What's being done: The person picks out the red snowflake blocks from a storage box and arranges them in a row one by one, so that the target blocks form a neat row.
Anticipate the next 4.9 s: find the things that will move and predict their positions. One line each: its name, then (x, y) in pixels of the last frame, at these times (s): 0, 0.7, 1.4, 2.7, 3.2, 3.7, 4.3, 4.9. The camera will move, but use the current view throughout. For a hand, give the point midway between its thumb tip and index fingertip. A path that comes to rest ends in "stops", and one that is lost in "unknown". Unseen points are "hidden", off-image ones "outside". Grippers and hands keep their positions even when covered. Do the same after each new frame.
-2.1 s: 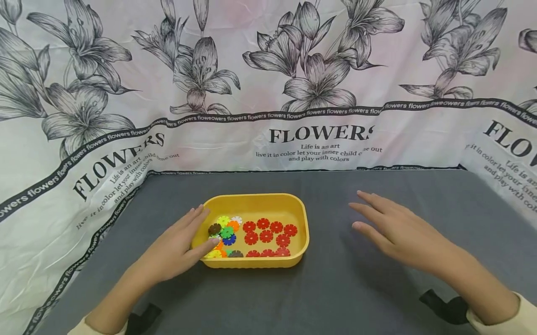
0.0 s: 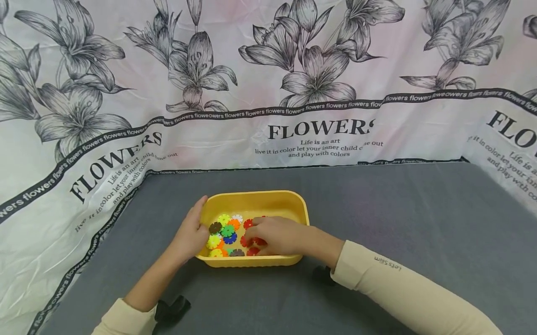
red snowflake block: (253, 252) (250, 251) (257, 240) (276, 220) (286, 212) (300, 202) (314, 202) (317, 211)
right hand: (256, 252) (251, 255) (259, 245) (283, 216) (293, 208) (306, 199) (321, 198) (323, 208)

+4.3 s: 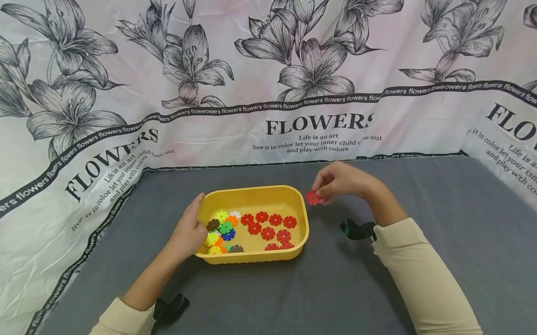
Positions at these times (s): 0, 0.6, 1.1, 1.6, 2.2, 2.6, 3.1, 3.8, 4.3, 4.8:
red snowflake block: (313, 198) (316, 207) (316, 210) stops
red snowflake block: (287, 246) (287, 246) (287, 246) (287, 246) (287, 246) (285, 245) (283, 243) (282, 243) (278, 240) (276, 233)
right hand: (319, 194) (321, 203) (322, 206) (322, 201) (279, 225) (283, 245) (279, 240) (282, 239) (280, 233) (282, 226)

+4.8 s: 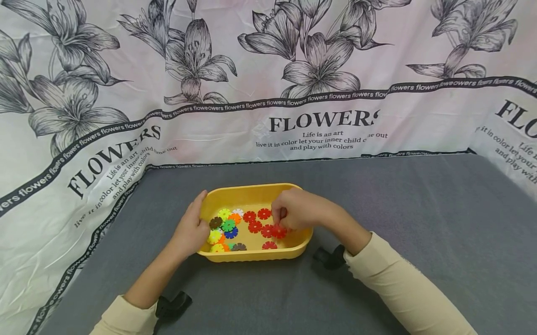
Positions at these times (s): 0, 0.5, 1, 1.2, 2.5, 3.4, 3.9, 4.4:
red snowflake block: (279, 232) (282, 224) (287, 217) (289, 214) (309, 204) (318, 203) (325, 205) (331, 207)
right hand: (285, 225) (289, 217) (295, 210) (296, 208) (314, 198) (324, 197) (331, 199) (337, 202)

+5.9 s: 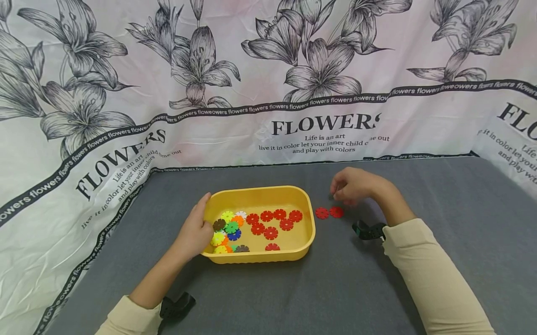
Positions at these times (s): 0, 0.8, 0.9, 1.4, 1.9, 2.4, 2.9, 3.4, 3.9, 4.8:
red snowflake block: (272, 248) (272, 248) (272, 248) (273, 247) (276, 244) (274, 245) (275, 245) (275, 239) (277, 234) (285, 223)
right hand: (337, 197) (275, 239) (278, 246) (280, 247) (280, 249) (277, 245) (278, 242) (276, 237) (277, 232) (287, 221)

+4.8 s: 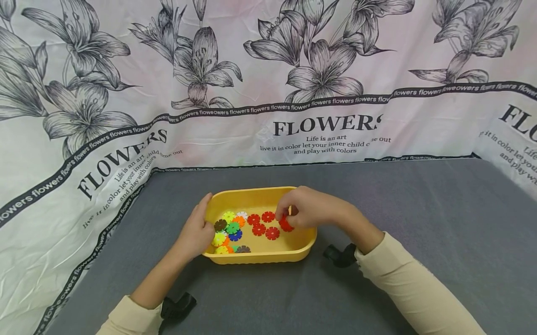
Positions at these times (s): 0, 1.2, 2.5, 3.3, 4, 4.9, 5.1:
red snowflake block: (286, 223) (296, 210) (327, 202) (340, 205) (351, 209) stops
right hand: (288, 221) (299, 208) (332, 197) (343, 200) (354, 204) stops

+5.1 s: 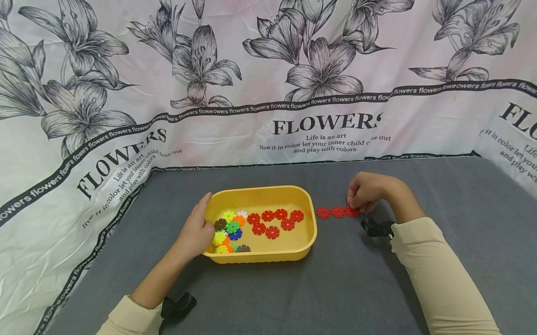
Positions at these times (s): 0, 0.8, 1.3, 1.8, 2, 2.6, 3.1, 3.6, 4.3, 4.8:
right hand: (354, 206) (345, 192) (290, 199) (287, 232) (288, 232) (290, 232) (294, 227) (294, 212) (302, 207) (311, 205)

